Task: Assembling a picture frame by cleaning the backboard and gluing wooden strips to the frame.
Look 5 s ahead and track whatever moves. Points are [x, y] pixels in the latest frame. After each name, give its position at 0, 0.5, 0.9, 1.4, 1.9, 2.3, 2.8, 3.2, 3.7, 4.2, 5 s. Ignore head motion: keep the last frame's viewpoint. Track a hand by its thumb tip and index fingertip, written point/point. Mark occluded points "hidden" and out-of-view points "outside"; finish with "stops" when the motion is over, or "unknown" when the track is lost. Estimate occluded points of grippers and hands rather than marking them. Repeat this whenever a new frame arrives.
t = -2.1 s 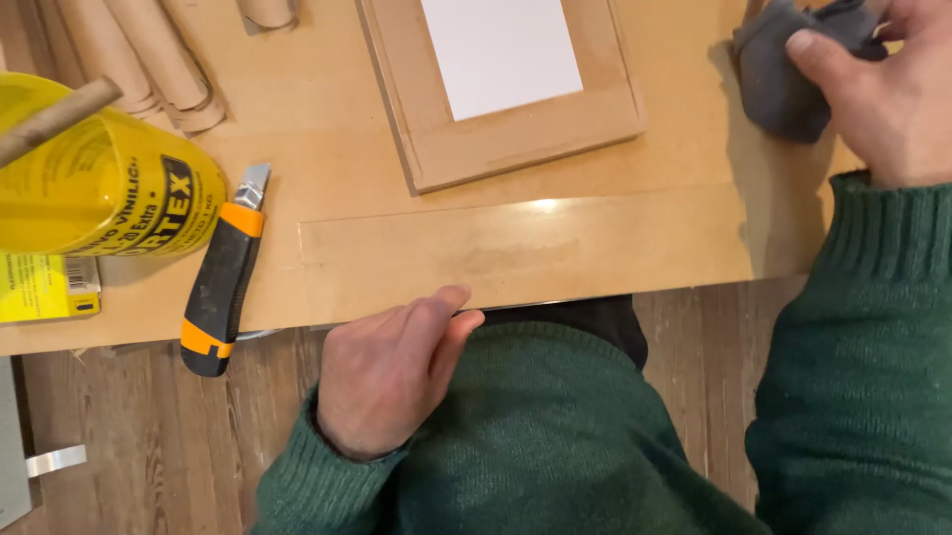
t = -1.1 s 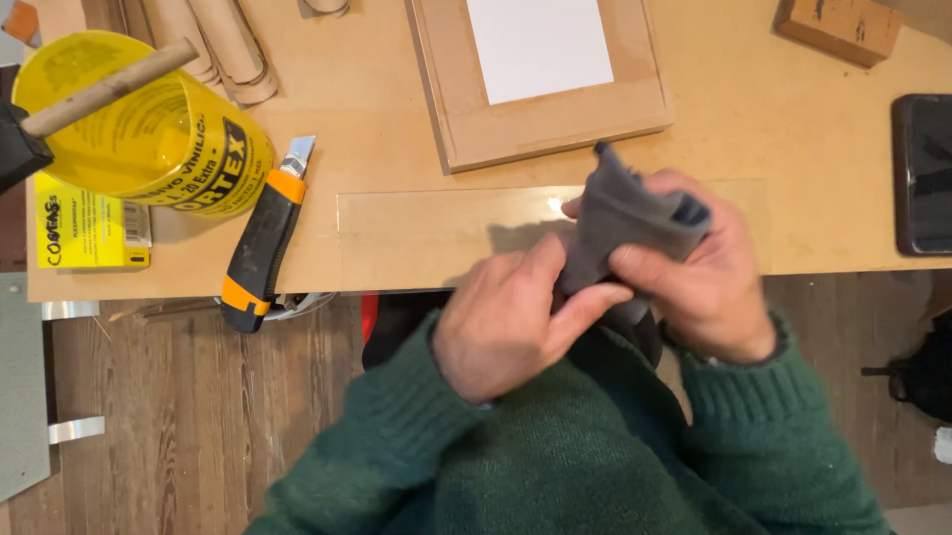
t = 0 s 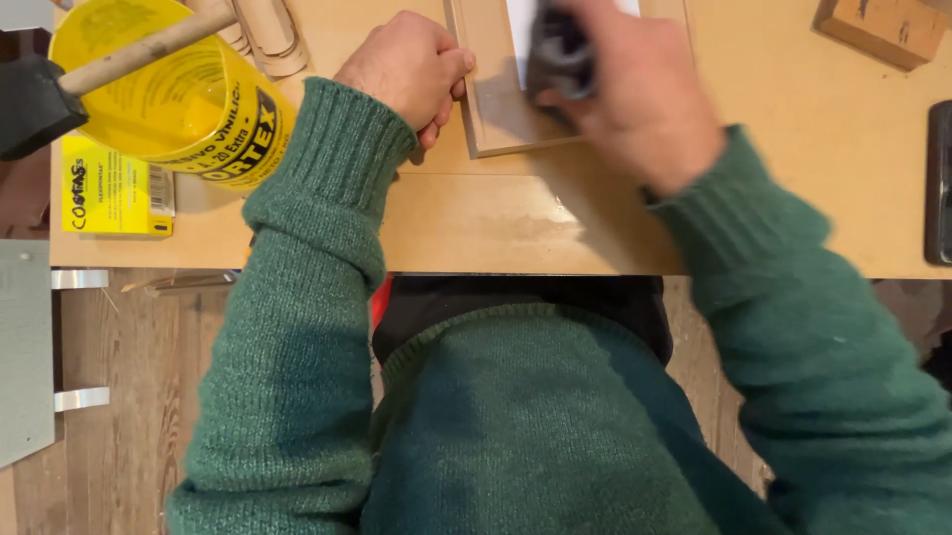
grey cloth: [562, 59] [711, 51] [470, 55] [430, 171] [834, 35] [808, 28] [818, 39] stops
left hand: [468, 53]/[451, 95] [466, 49]/[448, 93] [454, 58]/[446, 99] [463, 55]/[444, 85] [469, 55]/[454, 95] [464, 82]/[451, 114] [465, 116]/[456, 121] [462, 117]/[457, 127] [461, 114]/[458, 128] [467, 115]/[459, 128] [487, 123]/[479, 106]
right hand: [553, 94]/[563, 11] [700, 81]/[733, 3] [495, 93]/[472, 7] [469, 213]/[431, 149] [800, 58]/[799, 57] [816, 59]/[843, 32] [514, 117]/[562, 110] [491, 101]/[528, 120] [486, 111]/[525, 134] [477, 90]/[507, 68] [806, 76]/[778, 164]

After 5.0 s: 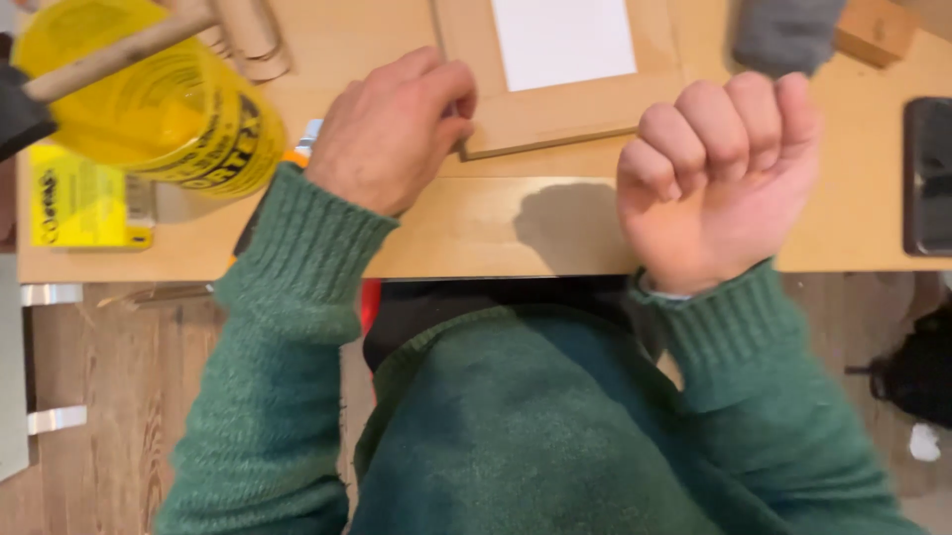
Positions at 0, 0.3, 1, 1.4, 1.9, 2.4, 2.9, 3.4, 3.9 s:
left hand: [466, 126]/[456, 108] [472, 122]/[464, 110] [461, 131]/[459, 118] [470, 102]/[464, 100] [461, 111]/[466, 109] [463, 104]/[468, 104] [470, 148]/[468, 129] [427, 71]/[394, 70] [417, 0]/[405, 13]
right hand: [788, 76]/[762, 166] [771, 95]/[750, 179] [706, 183]/[672, 215] [729, 238]/[697, 253] [738, 277]/[706, 282] [713, 287]/[696, 293] [609, 278]/[627, 257] [683, 99]/[715, 90] [673, 50]/[680, 41]

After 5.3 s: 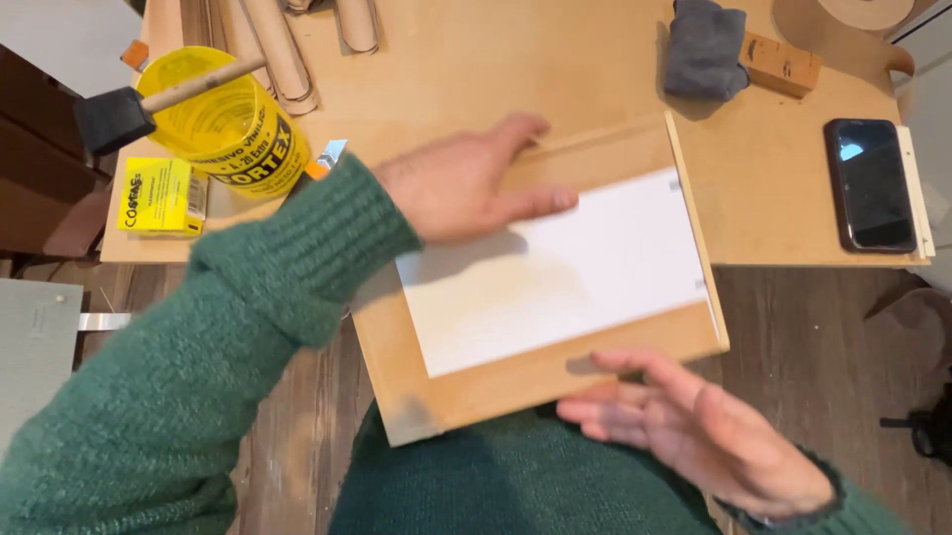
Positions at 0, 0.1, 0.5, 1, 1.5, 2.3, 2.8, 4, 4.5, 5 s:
wooden picture frame with white backing: [543, 278] [545, 311] [567, 368] [593, 368] [663, 351] [557, 114] [520, 57] [478, 80] stops
left hand: [565, 198]/[531, 117] [572, 242]/[548, 161] [623, 320]/[605, 224] [413, 388]/[385, 335] [536, 495]/[560, 443] [514, 148]/[438, 94] [456, 77]/[445, 94] [490, 375]/[494, 376] [498, 345]/[512, 356] [496, 335]/[509, 353]
right hand: [704, 393]/[593, 361] [704, 423]/[587, 394] [833, 456]/[734, 385] [665, 328]/[676, 290] [772, 387]/[799, 355] [631, 172]/[690, 199] [568, 101]/[630, 142] [463, 4]/outside unknown

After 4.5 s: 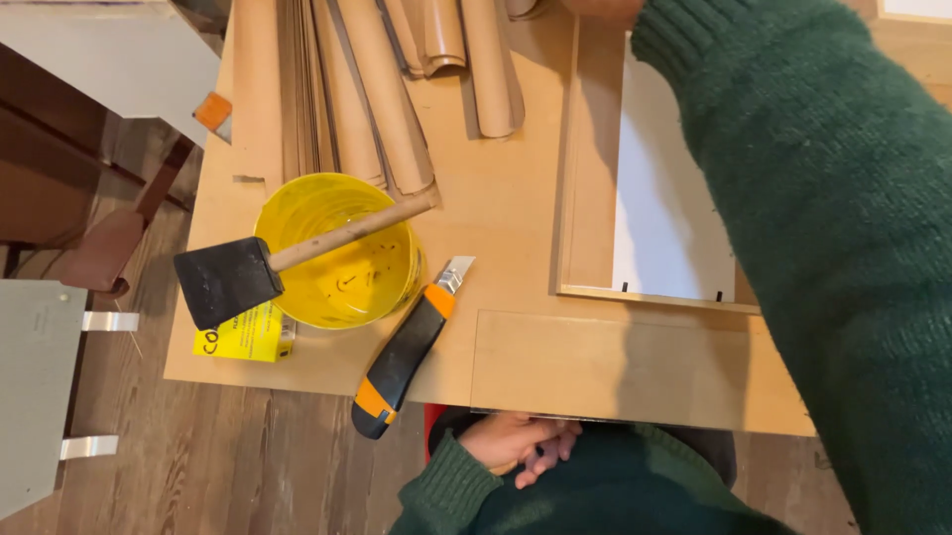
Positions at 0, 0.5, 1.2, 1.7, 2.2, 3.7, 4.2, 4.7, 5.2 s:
brown paper tape strip: [443, 36] [443, 36] [443, 36] [443, 36] hidden hidden hidden hidden [570, 415]
curled brown paper tape strips: [443, 36] [443, 36] [443, 36] [443, 36] hidden hidden hidden hidden [570, 415]
left hand: [559, 422]/[573, 434] [558, 411]/[569, 430] [555, 409]/[569, 429] [554, 408]/[568, 426] [555, 404]/[568, 424] [557, 411]/[570, 419] [556, 412]/[572, 416] [564, 433]/[579, 428] [573, 436]/[579, 384]

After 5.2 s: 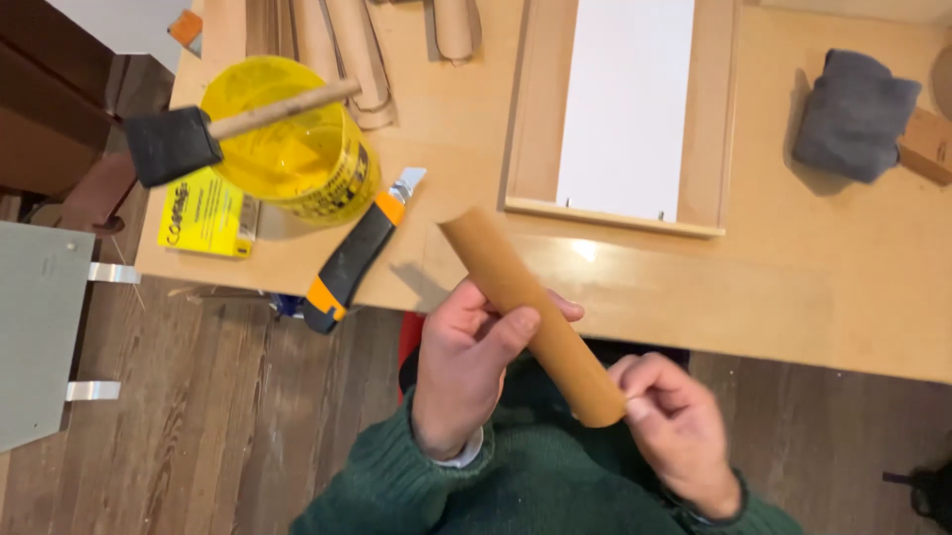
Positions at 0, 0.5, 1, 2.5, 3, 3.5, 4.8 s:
brown paper tape strip: [533, 317] [602, 430] [625, 445] [639, 452] [558, 512] [501, 438] [636, 305]
curled brown paper tape strips: [533, 317] [610, 403] [619, 417] [638, 397] hidden hidden hidden
left hand: [527, 317]/[539, 282] [588, 452]/[582, 430] [619, 427]/[629, 417] [613, 425]/[624, 434] [547, 451]/[524, 467] [503, 399]/[463, 386] [526, 295]/[521, 255]
right hand: [638, 395]/[635, 392] [612, 425]/[614, 377] [625, 427]/[639, 421] [635, 443]/[678, 405] unknown

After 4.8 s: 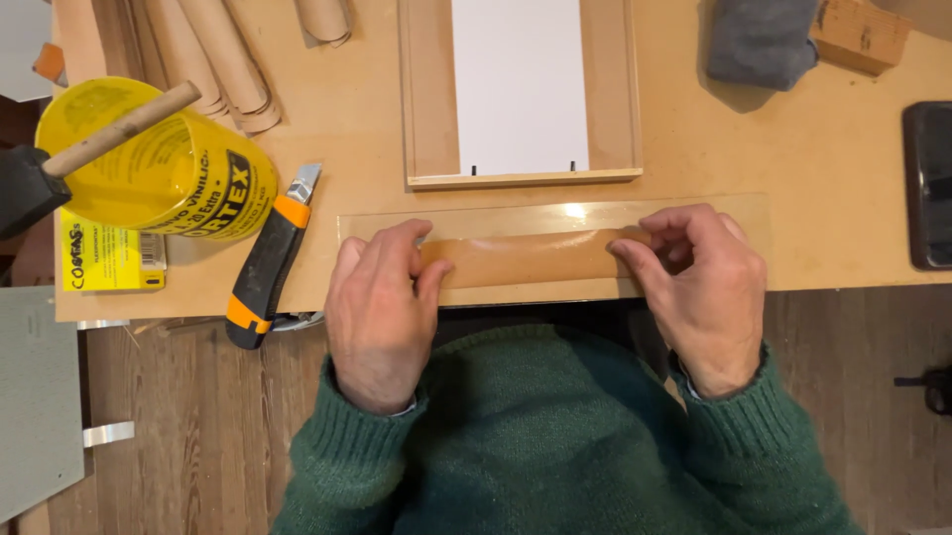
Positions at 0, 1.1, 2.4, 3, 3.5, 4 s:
brown paper tape strip: [533, 259] [509, 261] [379, 267] stops
black foam brush with wooden handle: [77, 153] [77, 153] [66, 170] [123, 136] [169, 91] [216, 45]
black and orange utility knife: [271, 260] [271, 260] [271, 260] [271, 260] [271, 260] [288, 243]
yellow plastic glue tub: [156, 160] [156, 160] [156, 160] [168, 177] [142, 171] [166, 168]
left hand: [441, 266]/[423, 226] [432, 288]/[432, 270] [290, 283]/[243, 250] [188, 246]/[146, 216] [181, 231]/[142, 209] [267, 261]/[208, 232]
right hand: [617, 244]/[648, 236] [648, 216]/[672, 210] [57, 143]/[62, 118] [56, 151]/[38, 108] [115, 159]/[115, 111] [380, 33]/[408, 4]

